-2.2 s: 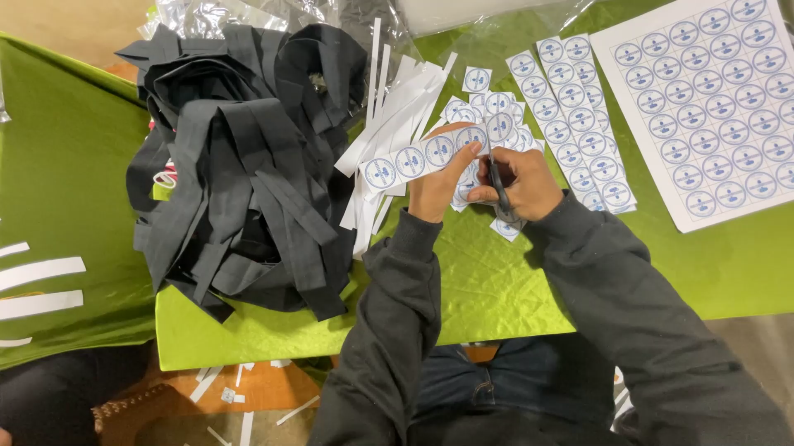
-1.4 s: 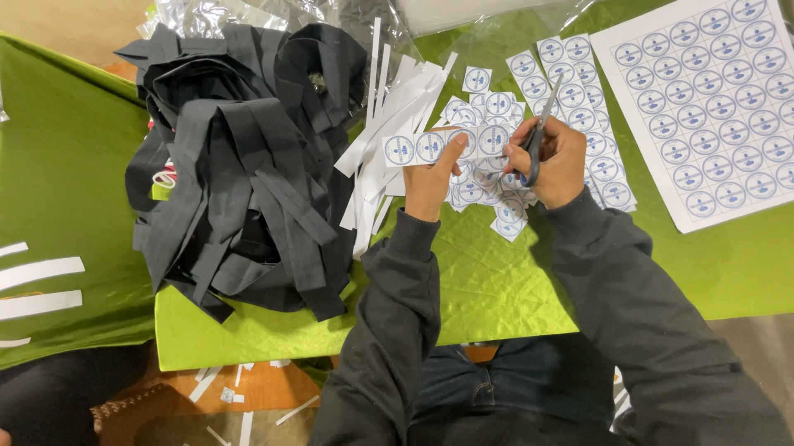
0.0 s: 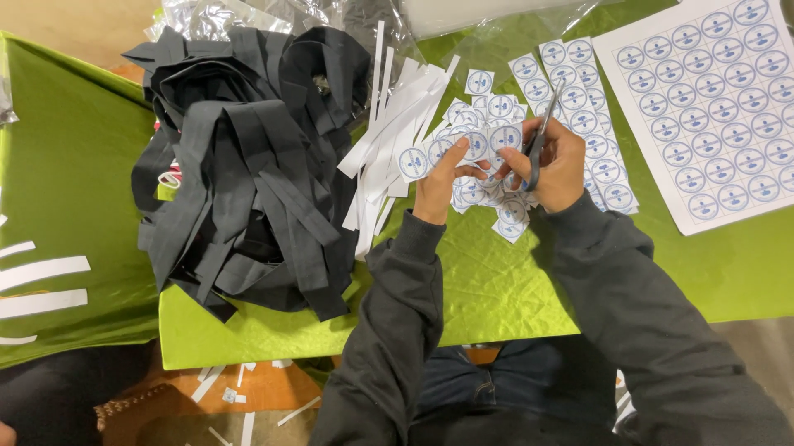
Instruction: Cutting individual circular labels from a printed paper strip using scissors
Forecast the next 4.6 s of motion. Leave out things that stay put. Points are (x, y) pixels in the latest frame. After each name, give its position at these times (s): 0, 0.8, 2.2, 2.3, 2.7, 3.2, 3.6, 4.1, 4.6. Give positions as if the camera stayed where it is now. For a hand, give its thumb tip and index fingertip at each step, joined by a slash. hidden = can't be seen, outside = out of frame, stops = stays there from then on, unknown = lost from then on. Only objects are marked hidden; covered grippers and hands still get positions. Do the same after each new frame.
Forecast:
black-handled scissors: (538, 140) (500, 176) stops
left hand: (467, 147)/(481, 151) (451, 145)/(452, 145) (476, 147)/(465, 135) (473, 149)/(463, 139) (478, 143)/(469, 137) (474, 143)/(471, 148) stops
right hand: (503, 147)/(517, 136) (472, 192)/(475, 163) (471, 192)/(476, 162) (473, 193)/(477, 163) (470, 192)/(476, 164) (469, 195)/(481, 174) stops

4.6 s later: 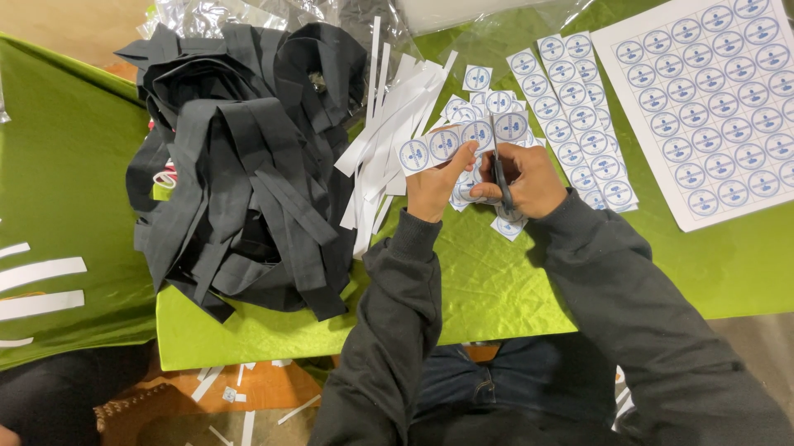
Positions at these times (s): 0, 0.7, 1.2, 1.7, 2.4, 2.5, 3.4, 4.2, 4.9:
black-handled scissors: (499, 171) (515, 152) (541, 127) (541, 129) (537, 130) (536, 130) (537, 132) (550, 124) (525, 140)
short strip of blue circular labels: (460, 140) (451, 146) (475, 146) (475, 148) (472, 149) (471, 150) (471, 151) (484, 136) (454, 110)
left hand: (474, 142)/(473, 146) (477, 145)/(474, 151) (427, 138)/(420, 124) outside/(648, 436) outside outside outside/(651, 420) (514, 208)/(501, 225) (457, 106)/(463, 114)
right hand: (468, 192)/(485, 172) (480, 166)/(495, 156) (506, 145)/(517, 132) (510, 146)/(517, 134) (503, 147)/(514, 135) (501, 149)/(512, 137) (507, 150)/(514, 133) (514, 135)/(527, 125) (491, 156)/(500, 138)

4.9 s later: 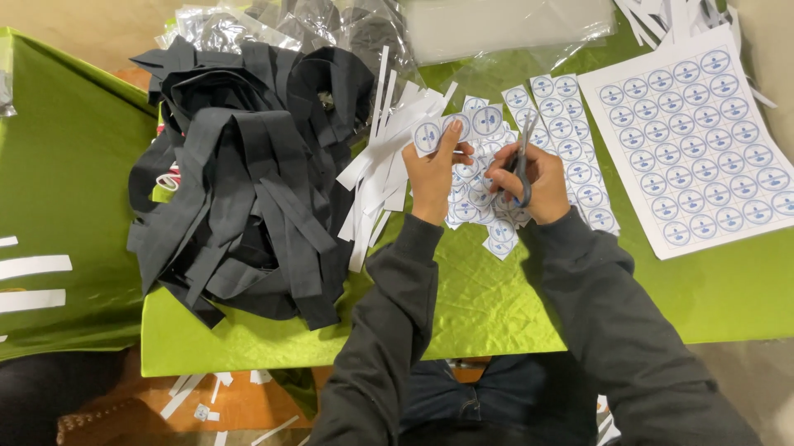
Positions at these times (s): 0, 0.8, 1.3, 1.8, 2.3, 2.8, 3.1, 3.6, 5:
black-handled scissors: (521, 161) (491, 190) stops
short strip of blue circular labels: (457, 129) (472, 153) (471, 154) (471, 154) (471, 155) (472, 156) (474, 157) (460, 161) (460, 163)
left hand: (460, 125)/(465, 133) (480, 158)/(470, 155) (481, 158)/(471, 156) (478, 157)/(469, 154) (477, 164)/(470, 158) (474, 167)/(466, 158) (471, 166)/(465, 161) (481, 162)/(473, 157) (483, 169)/(474, 161)
right hand: (489, 174)/(497, 158) (464, 213)/(474, 186) (462, 210)/(474, 185) (464, 213)/(479, 192) (463, 211)/(479, 190) (464, 207)/(480, 188) (466, 209)/(481, 187) (464, 206)/(481, 189) (466, 208)/(484, 193)

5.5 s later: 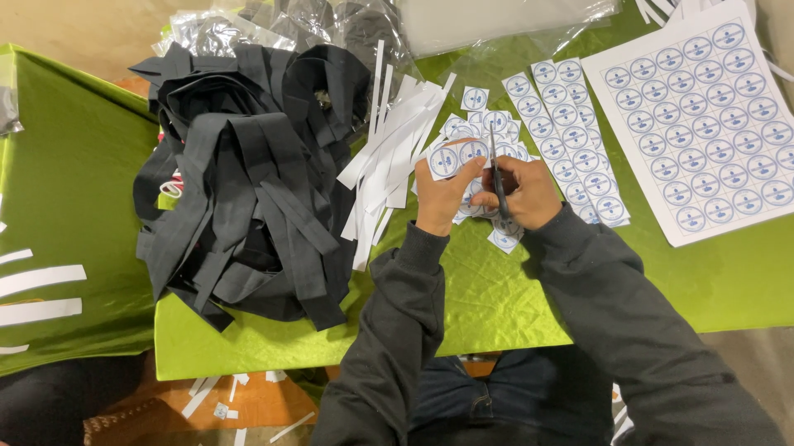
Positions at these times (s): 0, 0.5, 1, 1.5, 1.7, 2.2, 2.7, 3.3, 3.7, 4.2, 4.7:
black-handled scissors: (496, 176) (528, 150) (506, 170) (500, 174) (501, 174) (501, 174) (500, 174) (526, 151) (535, 144) (491, 185) (493, 186)
short strip of blue circular labels: (458, 159) (467, 156) (464, 152) (466, 155) (466, 155) (467, 155) (464, 154) (473, 155) (477, 150) (465, 138) (481, 144)
left hand: (484, 157)/(475, 151) (488, 161)/(478, 159) (460, 147)/(461, 160) (464, 150)/(462, 162) (467, 148)/(466, 160) (467, 146)/(467, 159) (466, 145)/(466, 157) (471, 148)/(474, 161) (468, 150)/(472, 145) (452, 144)/(453, 132) (471, 150)/(466, 138)
right hand: (469, 197)/(485, 182) (496, 163)/(506, 152) (468, 185)/(480, 168) (469, 191)/(480, 178) (473, 192)/(485, 178) (471, 195)/(482, 177) (473, 197)/(487, 181) (492, 164)/(504, 154) (502, 154)/(512, 145) (464, 205)/(471, 185) (467, 205)/(474, 174)

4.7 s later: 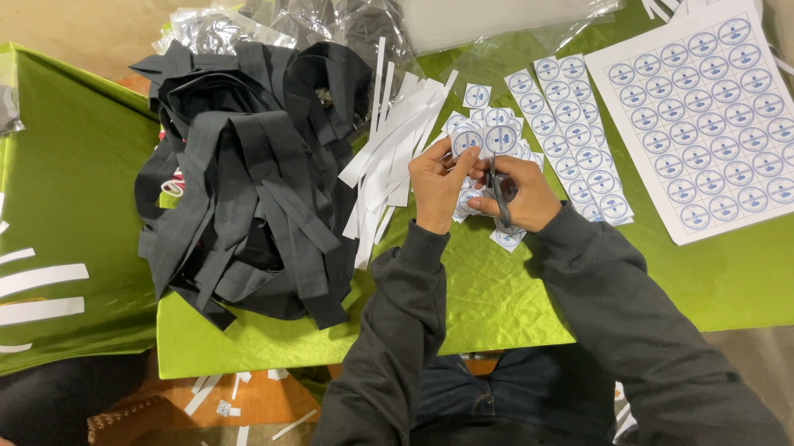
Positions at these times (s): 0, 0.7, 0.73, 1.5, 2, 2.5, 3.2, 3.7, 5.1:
black-handled scissors: (495, 183) (497, 184) (497, 184) (494, 183) (494, 182) (494, 181) (496, 181) (551, 139) (588, 120)
short strip of blue circular labels: (483, 141) (490, 148) (490, 148) (489, 146) (487, 145) (488, 146) (472, 149) (468, 152) hidden
left hand: (473, 148)/(468, 136) (484, 154)/(479, 145) (484, 154)/(479, 146) (481, 152)/(476, 146) (477, 152)/(472, 146) (478, 154)/(472, 149) (479, 152)/(474, 146) (474, 154)/(468, 140) (442, 144)/(446, 137)
right hand: (468, 203)/(476, 171) (472, 201)/(481, 176) (472, 201)/(480, 176) (470, 201)/(479, 179) (467, 201)/(478, 178) (467, 205)/(481, 183) (469, 202)/(485, 185) (516, 141)/(540, 132) (584, 137)/(592, 122)

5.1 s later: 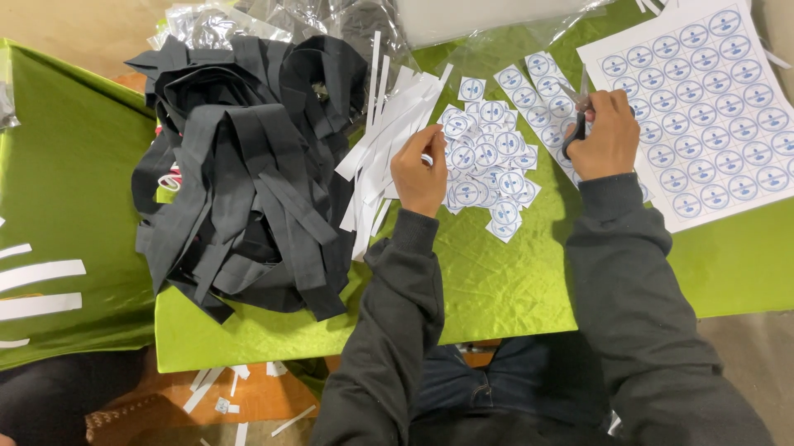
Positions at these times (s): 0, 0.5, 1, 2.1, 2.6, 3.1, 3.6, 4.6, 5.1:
black-handled scissors: (581, 111) (584, 108) (585, 122) (579, 122) (578, 118) (552, 131) (494, 181) stops
long strip of blue circular labels: (546, 134) (566, 137) (528, 118) (437, 140) (432, 139) (419, 160) (404, 163) (411, 161) (414, 160)
left hand: (437, 135)/(441, 129) (440, 138)/(444, 131) (488, 156)/(477, 128) (357, 136)/(380, 144) (341, 141)/(397, 111) (480, 164)/(477, 182) (463, 163)/(449, 156) (477, 156)/(453, 144) (474, 158)/(453, 144)
right hand: (576, 128)/(584, 113) (573, 125)/(584, 110) (557, 121)/(570, 116) (545, 150)/(547, 123) (542, 139)/(547, 113) (522, 156)/(521, 128) (469, 206)/(468, 164) (466, 199)/(471, 171) (465, 199)/(470, 171)

